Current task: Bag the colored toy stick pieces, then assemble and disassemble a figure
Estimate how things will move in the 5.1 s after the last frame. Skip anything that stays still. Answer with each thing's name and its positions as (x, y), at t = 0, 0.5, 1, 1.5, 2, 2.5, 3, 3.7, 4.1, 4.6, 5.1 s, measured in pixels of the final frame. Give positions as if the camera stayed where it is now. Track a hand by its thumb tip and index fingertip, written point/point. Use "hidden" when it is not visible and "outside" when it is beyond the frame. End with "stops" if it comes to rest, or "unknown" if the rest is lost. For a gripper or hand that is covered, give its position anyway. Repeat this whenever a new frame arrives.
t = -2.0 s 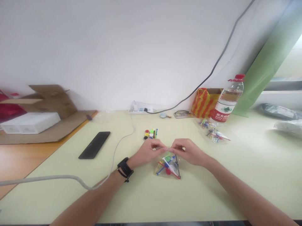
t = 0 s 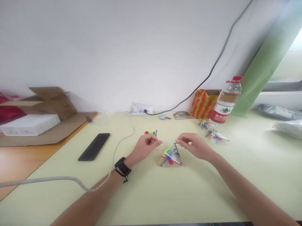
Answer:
clear plastic bag of toy pieces: (170, 155) (175, 140) (183, 132) (193, 126) stops
green round spinner base: (151, 133) (151, 133) (153, 133) (161, 138) (167, 145) (168, 145) stops
green arrow stick: hidden hidden hidden (161, 149) (167, 155) (162, 157) (169, 165) (169, 165) (170, 163) (174, 139) (175, 140)
blue round spinner base: (150, 139) (150, 139) (154, 143) (158, 146) (161, 150) (160, 147) (159, 146) (159, 146) (159, 146) hidden hidden
blue arrow stick: (156, 133) (156, 133) (155, 136) (166, 140) (169, 155) (169, 156) (173, 162) (173, 162) (173, 162) (173, 162) (173, 152)
red arrow stick: hidden hidden hidden hidden (164, 155) (164, 159) (164, 163) (164, 163) (164, 163) (164, 163) (171, 153)
black arrow stick: hidden hidden hidden hidden (160, 155) (164, 156) (167, 157) stops
red round spinner base: (147, 132) (147, 133) (148, 133) (156, 136) (160, 138) hidden hidden (159, 137) stops
yellow round spinner base: hidden hidden (149, 137) (154, 140) (160, 144) hidden hidden hidden hidden hidden (159, 140)
white round spinner base: (151, 136) (151, 136) (155, 139) (159, 142) (165, 148) (165, 147) (164, 146) (164, 146) (164, 146) hidden hidden
left hand: (162, 142)/(158, 145) (156, 139)/(151, 129) (159, 144)/(159, 136) (165, 155)/(168, 143) (161, 147)/(166, 142) (164, 152)/(167, 146) (163, 149)/(165, 147) (169, 162)/(170, 155) (168, 161)/(170, 155) (167, 153)/(168, 150) (171, 160)/(175, 163)
right hand: (177, 141)/(178, 146) (175, 146)/(176, 152) (178, 141)/(180, 144) (186, 137)/(186, 128) (172, 150)/(166, 145) (175, 152)/(169, 151) (175, 151)/(172, 152) (175, 150)/(173, 152) (172, 164)/(169, 166) (177, 139)/(175, 142) (174, 143)/(173, 143)

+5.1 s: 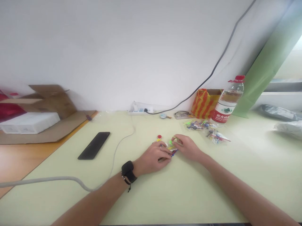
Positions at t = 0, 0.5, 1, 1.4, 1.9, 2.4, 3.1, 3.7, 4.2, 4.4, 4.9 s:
green round spinner base: (170, 144) (168, 141) (165, 143) (166, 145) (167, 144) (165, 143) (164, 143) (168, 145) stops
green arrow stick: (176, 140) (174, 144) (178, 145) (166, 146) (165, 145) (163, 146) (162, 143) (167, 145) (167, 147) (166, 145) (168, 145)
red arrow stick: (172, 153) (163, 156) stops
left hand: (171, 160)/(175, 163) (167, 145)/(170, 143) (171, 150)/(169, 144) (170, 149)/(170, 143) (169, 148)/(171, 143) (169, 148)/(169, 143) (168, 146)/(167, 143) (168, 147)/(168, 147) (166, 145)/(166, 140) (166, 145)/(165, 140) (168, 146)/(166, 143)
right hand: (174, 142)/(173, 143) (170, 147)/(168, 147) (173, 142)/(171, 144) (170, 146)/(169, 146) (171, 146)/(170, 146) (173, 145)/(171, 146) (172, 145)/(170, 140) (172, 142)/(171, 139) (176, 141)/(171, 135) (176, 140)/(183, 156) (170, 147)/(171, 142)

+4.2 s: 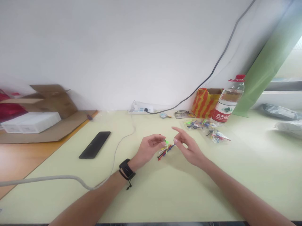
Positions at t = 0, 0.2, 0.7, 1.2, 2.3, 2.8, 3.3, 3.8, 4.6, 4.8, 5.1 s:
green round spinner base: (166, 143) (166, 144) (168, 143) (165, 140) (163, 137) (164, 138) (170, 147) (190, 122) (188, 136) (188, 140) (188, 140)
green arrow stick: (167, 147) (166, 144) (168, 144) (165, 140) (163, 137) (163, 140) (170, 148) (191, 121) hidden hidden hidden
blue round spinner base: hidden hidden hidden hidden (160, 145) (160, 145) (160, 145) (160, 145) (160, 144) (162, 143) (167, 147)
left hand: (166, 145)/(166, 140) (166, 145)/(165, 140) (168, 145)/(166, 142) (165, 142)/(163, 139) (162, 140)/(162, 134) (164, 144)/(162, 137) (170, 152)/(170, 147) (158, 140)/(161, 137) (163, 146)/(164, 145) (164, 144)/(164, 142) (169, 151)/(170, 148)
right hand: (175, 141)/(171, 134) (176, 139)/(183, 156) (170, 146)/(171, 142) (172, 142)/(170, 136) (178, 135)/(181, 146) (176, 137)/(178, 143) (171, 145)/(178, 153) (192, 128)/(193, 132) (178, 147)/(176, 148) (174, 152)/(167, 153) (174, 152)/(169, 153)

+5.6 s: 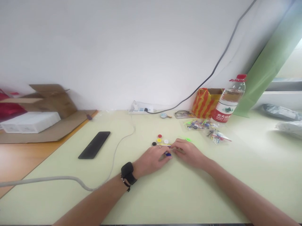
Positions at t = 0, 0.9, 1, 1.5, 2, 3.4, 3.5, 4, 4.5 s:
blue round spinner base: (168, 154) (167, 150) (165, 146) (158, 141) (153, 135) (153, 135) (153, 135) (157, 138) (158, 138)
blue arrow stick: (172, 148) (172, 151) (170, 152) (168, 149) (152, 178) (174, 147) (174, 143) (181, 142) (175, 141)
red arrow stick: (163, 155) (163, 155) (163, 155) (163, 155) (163, 155) (173, 145) stops
black arrow stick: (163, 152) (163, 152) (163, 152) (163, 152) (158, 168) (164, 147) stops
left hand: (170, 157)/(171, 156) (171, 153)/(171, 151) (170, 150)/(169, 148) (165, 141)/(165, 141) (156, 135)/(157, 133) (157, 135)/(157, 134) (157, 135)/(157, 134) (163, 139)/(162, 138) (162, 140)/(163, 138)
right hand: (176, 150)/(171, 151) (174, 151)/(173, 153) (175, 152)/(173, 154) (174, 151)/(173, 153) (157, 192)/(147, 175) (172, 147)/(170, 148) (173, 145)/(172, 144) (182, 143)/(180, 145) (176, 145)/(171, 139)

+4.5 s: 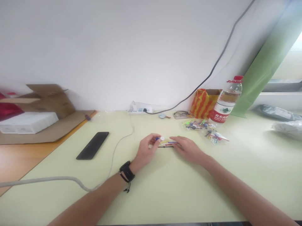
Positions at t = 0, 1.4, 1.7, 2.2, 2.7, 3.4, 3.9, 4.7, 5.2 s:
blue round spinner base: (157, 139) (152, 146) (152, 146) (153, 145) (153, 146) (157, 143) (165, 145) (165, 148) (165, 142)
blue arrow stick: (173, 141) (176, 143) (178, 144) (178, 144) (176, 142) (169, 140) (163, 145) (166, 146) (166, 145)
left hand: (160, 140)/(162, 138) (157, 148)/(159, 149) (157, 146)/(158, 148) (157, 144)/(157, 148) (160, 149)/(160, 146) (162, 143)/(164, 138) (169, 149)/(169, 144) (168, 152)/(166, 150) (165, 144)/(166, 140)
right hand: (175, 145)/(169, 139) (177, 145)/(175, 146) (178, 146)/(175, 147) (177, 146)/(173, 146) (177, 144)/(172, 141) (174, 142)/(172, 145) (171, 147)/(169, 145) (170, 147)/(170, 144) (174, 143)/(170, 141)

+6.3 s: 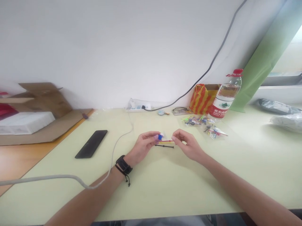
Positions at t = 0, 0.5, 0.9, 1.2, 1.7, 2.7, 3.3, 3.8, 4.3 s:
blue round spinner base: (160, 137) (155, 132) stops
blue arrow stick: (160, 137) (155, 131) stops
white arrow stick: (167, 140) (167, 140) (167, 140) (166, 141) (168, 138) (168, 137) (169, 135) (168, 135) (173, 135)
left hand: (159, 136)/(160, 134) (153, 129)/(156, 133) (153, 129)/(155, 133) (153, 129)/(154, 133) (152, 129)/(154, 132) stops
right hand: (173, 138)/(174, 141) (176, 140)/(171, 140) (175, 142)/(170, 144) (174, 142)/(173, 145) (177, 140)/(173, 141) (177, 140)/(170, 142) (178, 140)/(170, 141) (179, 139)/(169, 140) (183, 138)/(176, 141)

